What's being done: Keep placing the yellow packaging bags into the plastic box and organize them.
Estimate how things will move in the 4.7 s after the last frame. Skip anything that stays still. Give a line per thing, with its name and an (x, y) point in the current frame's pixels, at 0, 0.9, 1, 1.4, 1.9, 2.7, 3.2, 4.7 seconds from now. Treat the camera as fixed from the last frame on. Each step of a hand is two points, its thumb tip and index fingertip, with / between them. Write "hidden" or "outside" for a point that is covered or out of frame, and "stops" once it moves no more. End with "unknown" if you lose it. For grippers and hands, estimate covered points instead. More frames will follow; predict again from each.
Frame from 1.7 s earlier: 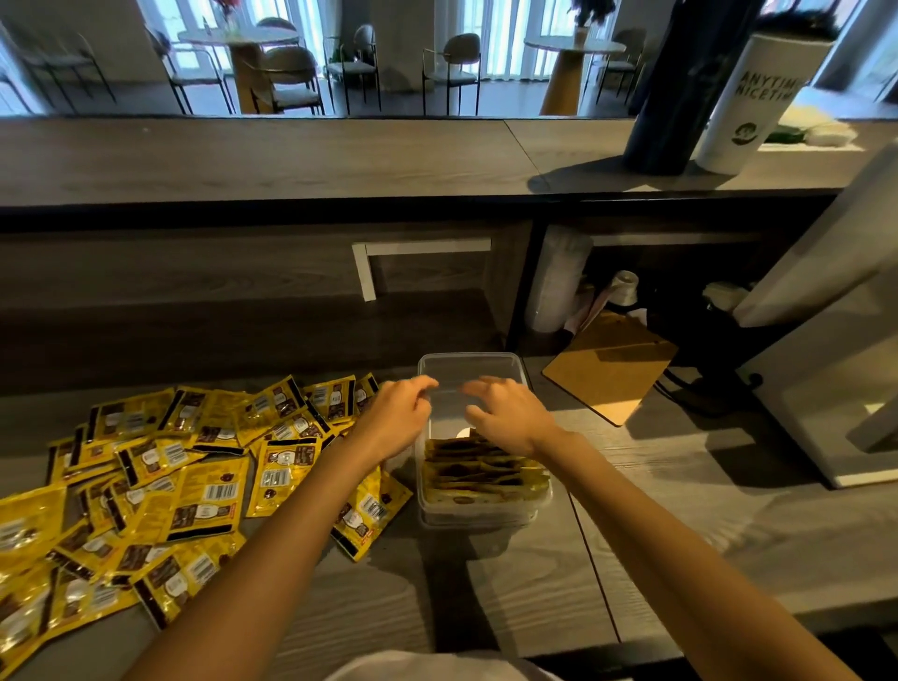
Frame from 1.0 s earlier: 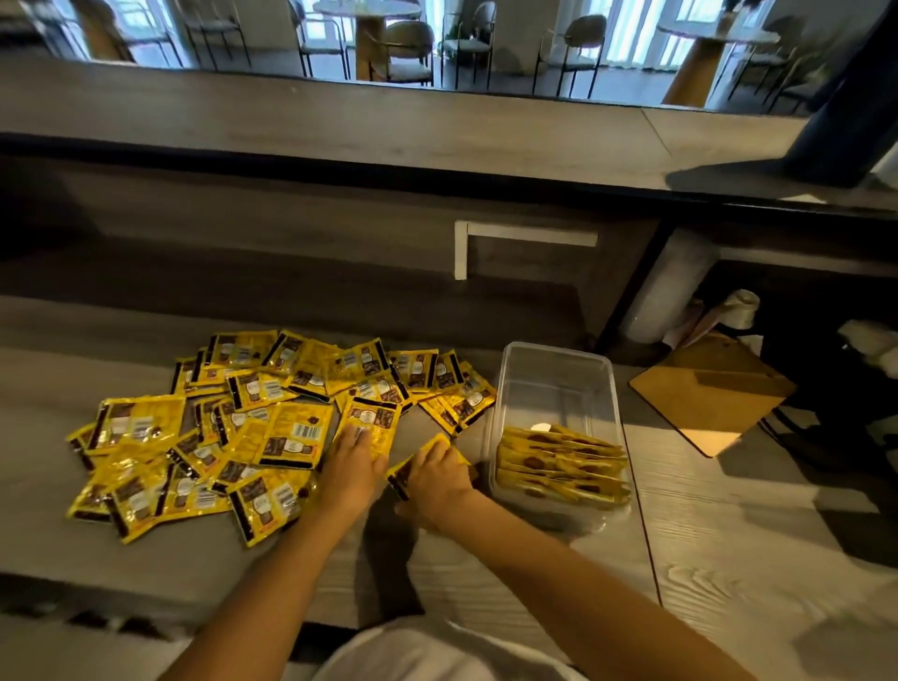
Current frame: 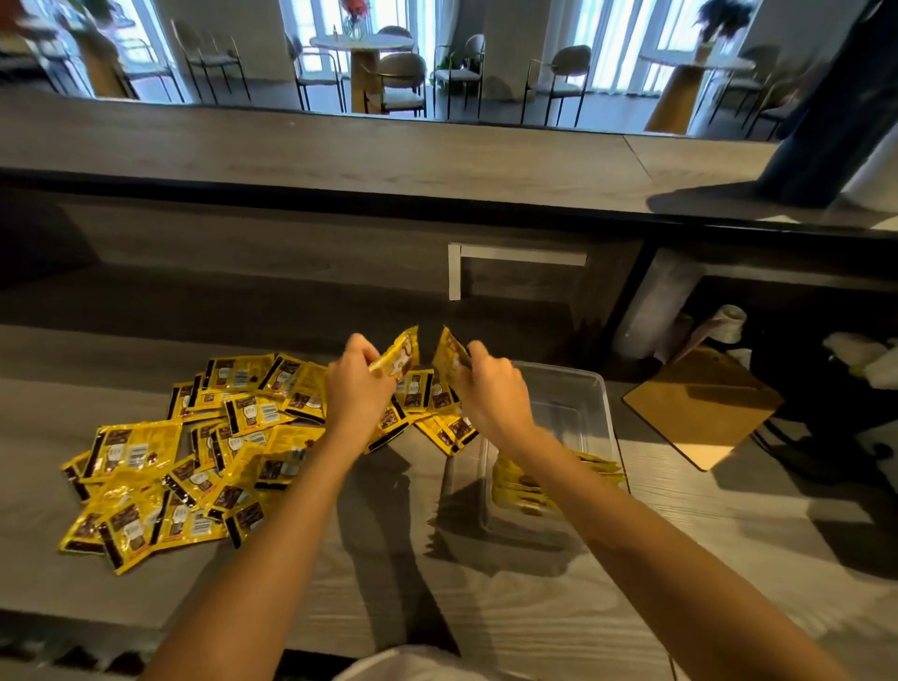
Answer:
yellow packaging bag: (397, 357) (529, 443) hidden hidden hidden hidden hidden hidden
yellow packaging bag: (450, 359) (577, 390) (575, 387) (561, 382) (559, 438) (562, 449) hidden hidden
yellow packaging bag: (414, 390) (414, 390) (414, 390) (414, 390) (414, 390) (414, 390) (414, 390) (363, 369)
yellow packaging bag: (442, 395) (442, 395) (442, 395) (442, 395) (442, 395) (442, 395) (442, 395) (413, 384)
left hand: (385, 374)/(380, 361) (548, 431)/(540, 442) (563, 425)/(540, 451) (536, 391)/(532, 382) (532, 427)/(543, 431) (534, 442)/(527, 457) (528, 399)/(543, 402) (344, 372)/(340, 372)
right hand: (463, 368)/(466, 356) (598, 384)/(600, 377) (598, 387)/(603, 368) (578, 404)/(571, 391) (583, 431)/(560, 422) (580, 432)/(586, 466) (565, 406)/(571, 434) (421, 391)/(414, 383)

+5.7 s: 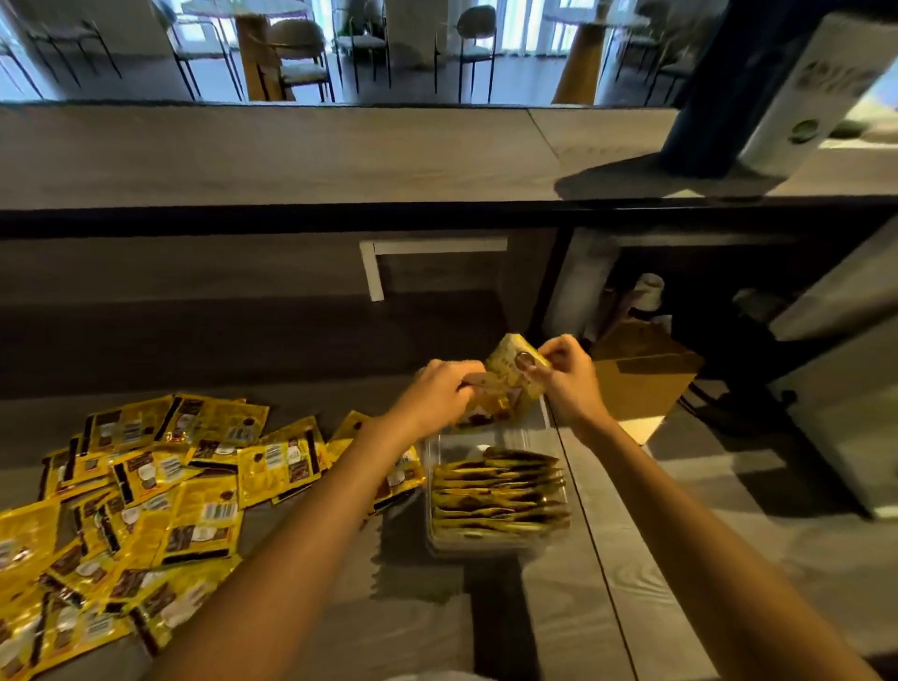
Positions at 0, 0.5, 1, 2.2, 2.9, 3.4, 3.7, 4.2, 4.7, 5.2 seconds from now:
yellow packaging bag: (485, 397) (484, 443) hidden hidden hidden hidden hidden hidden hidden hidden
yellow packaging bag: (516, 366) (506, 433) (502, 450) hidden hidden hidden hidden hidden hidden hidden
yellow packaging bag: (276, 468) (276, 468) (276, 468) (290, 476) (294, 421) (445, 379) (481, 422) (472, 436) hidden hidden
yellow packaging bag: (352, 431) (352, 431) (352, 431) (358, 439) (358, 396) (496, 357) (518, 400) (504, 427) (499, 442) (504, 457)
left hand: (470, 386)/(489, 382) (467, 448)/(467, 462) (465, 444)/(468, 466) (303, 507)/(287, 465) (289, 417)/(281, 416) (431, 358)/(437, 355) (479, 407)/(486, 405) (465, 431)/(476, 432) (453, 437)/(474, 438) (464, 454)/(463, 481)
right hand: (521, 362)/(534, 356) (515, 429)/(507, 431) (500, 442)/(500, 457) (369, 480)/(362, 427) (372, 400)/(376, 398) (518, 359)/(515, 350) (526, 384)/(518, 385) (526, 416)/(507, 426) (511, 420)/(504, 430) (518, 446)/(499, 448)

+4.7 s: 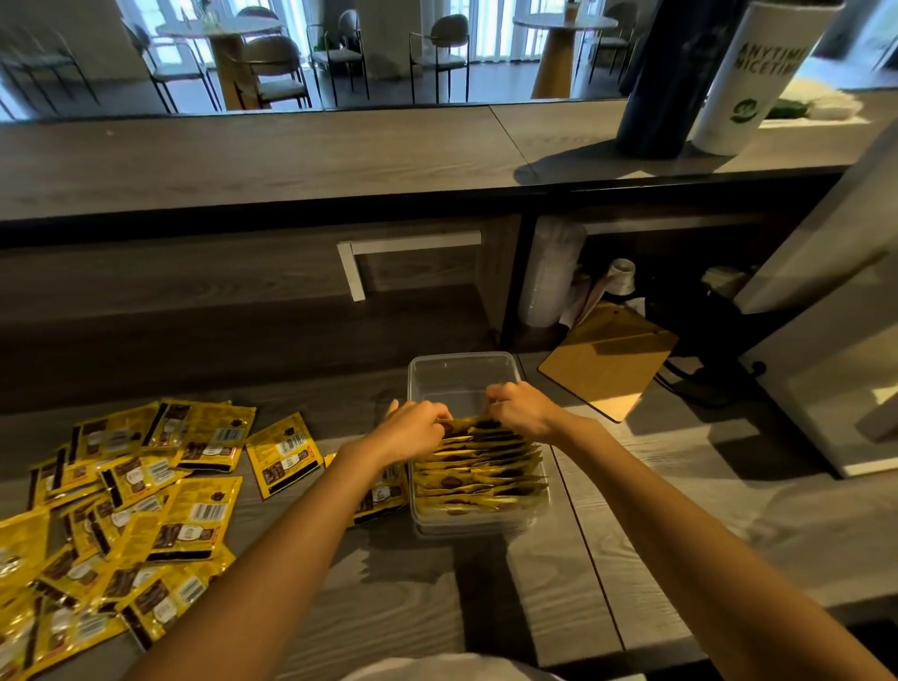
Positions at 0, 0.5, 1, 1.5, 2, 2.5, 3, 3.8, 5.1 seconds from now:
yellow packaging bag: (334, 495) (334, 495) (334, 495) (334, 495) (333, 484) (312, 496) (296, 436) (428, 412) (473, 494)
yellow packaging bag: (383, 490) (383, 490) (383, 490) (383, 490) (374, 475) (385, 463) (362, 444) (506, 407) (523, 459)
left hand: (435, 423)/(456, 424) (445, 438)/(446, 465) (469, 495)/(468, 521) (412, 458)/(427, 441) (322, 552)/(345, 486) (328, 537)/(313, 474) (296, 440)/(295, 429) (427, 384)/(424, 388) (462, 470)/(466, 488)
right hand: (489, 403)/(484, 415) (497, 427)/(481, 431) (512, 491)/(494, 500) (485, 468)/(475, 452) (363, 504)/(366, 481) (354, 498)/(385, 447) (362, 417)/(361, 421) (518, 395)/(534, 402) (529, 449)/(508, 448)

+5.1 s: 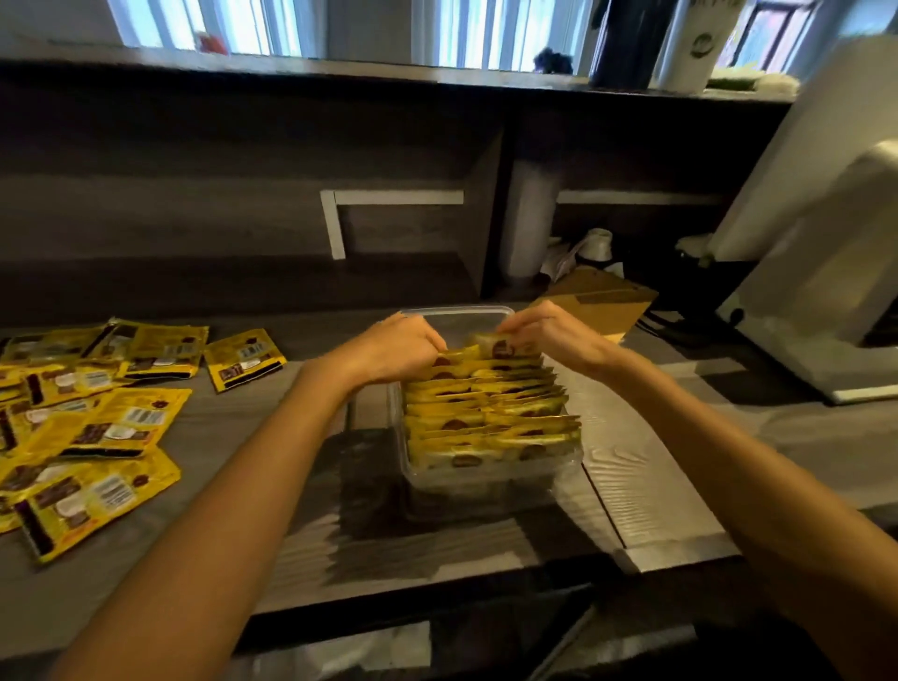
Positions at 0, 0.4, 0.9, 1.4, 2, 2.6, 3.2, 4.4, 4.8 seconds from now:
yellow packaging bag: (95, 500) (95, 500) (95, 500) (95, 500) (168, 462) (272, 446) (292, 424) (517, 290) (495, 329)
yellow packaging bag: hidden hidden hidden hidden hidden (173, 428) (224, 410) (438, 314) (437, 351)
left hand: (438, 355)/(442, 379) (435, 351)/(429, 377) (444, 329)/(456, 365) (261, 315)/(287, 301) (127, 477)/(146, 449) (178, 428)/(184, 455) (213, 420)/(217, 409) (420, 291)/(421, 283) (418, 332)/(431, 346)
right hand: (510, 337)/(487, 342) (494, 348)/(499, 368) (489, 340)/(490, 360) (356, 326)/(339, 289) (189, 483)/(188, 476) (276, 442)/(259, 438) (302, 446)/(296, 415) (545, 271)/(542, 258) (514, 313)/(497, 310)

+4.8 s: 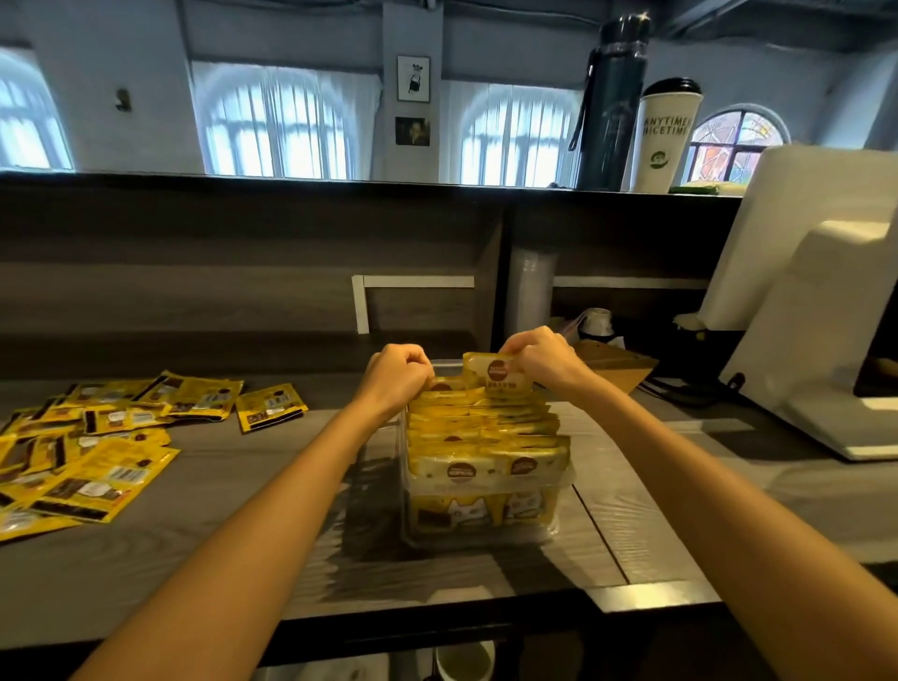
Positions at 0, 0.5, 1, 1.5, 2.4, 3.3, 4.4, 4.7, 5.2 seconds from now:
yellow packaging bag: (495, 374) (489, 392) hidden hidden hidden hidden hidden hidden hidden
yellow packaging bag: (107, 480) (107, 480) (107, 480) (140, 478) (190, 475) (270, 367) (488, 370) (482, 386) hidden
yellow packaging bag: hidden hidden hidden hidden (169, 471) (241, 371) (443, 378) (444, 390) hidden
left hand: (424, 372)/(435, 381) (431, 373)/(437, 401) (391, 331)/(406, 347) (136, 440)/(128, 433) (176, 489)/(174, 459) (215, 349)/(219, 326) (427, 368)/(445, 367) (434, 374)/(444, 395) (376, 328)/(392, 324)
right hand: (511, 356)/(497, 356) (504, 379)/(490, 392) (459, 327)/(456, 341) (218, 440)/(224, 427) (215, 497)/(255, 455) (314, 339)/(312, 350) (493, 363)/(480, 360) (491, 369)/(488, 392) (443, 310)/(443, 332)

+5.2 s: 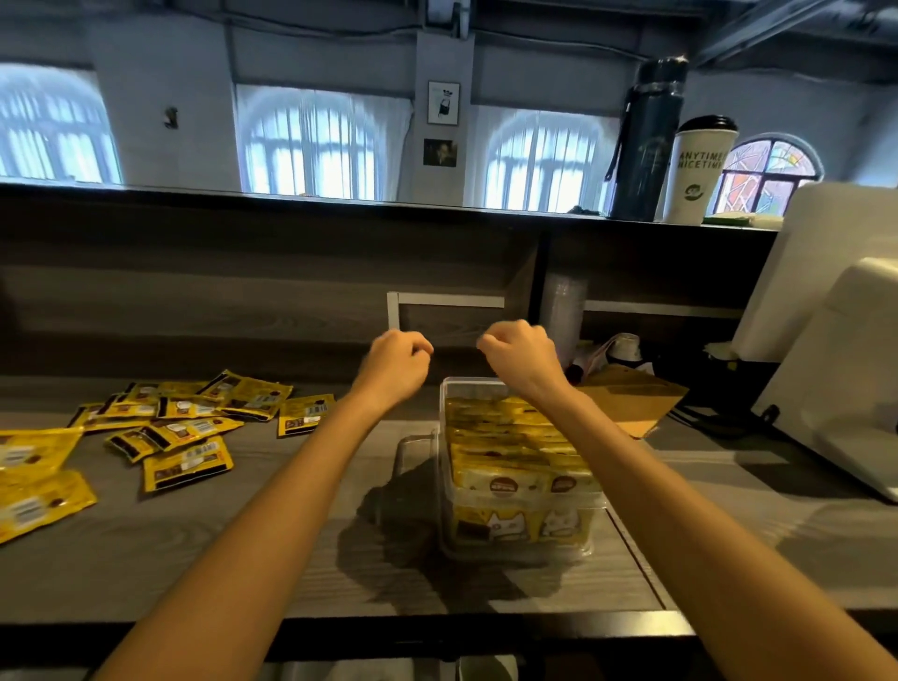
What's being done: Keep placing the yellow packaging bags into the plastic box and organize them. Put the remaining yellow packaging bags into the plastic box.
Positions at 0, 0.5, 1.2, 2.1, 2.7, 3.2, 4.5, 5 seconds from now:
yellow packaging bag: (188, 463) (166, 462) (258, 465) (291, 391) (448, 338) (476, 386) hidden hidden
yellow packaging bag: (306, 414) (301, 413) (310, 436) (334, 370) (509, 339) (514, 382) hidden hidden
left hand: (419, 345)/(432, 342) (215, 435)/(222, 440) (279, 474)/(257, 441) (252, 393)/(263, 391) (428, 336)/(437, 325) (471, 379)/(482, 377) (412, 337)/(419, 332) (157, 441)/(148, 437)
right hand: (483, 331)/(481, 352) (286, 438)/(289, 431) (314, 426)/(322, 449) (319, 365)/(327, 376) (519, 313)/(519, 317) (529, 368)/(526, 370) (469, 343)/(462, 350) (242, 449)/(251, 446)

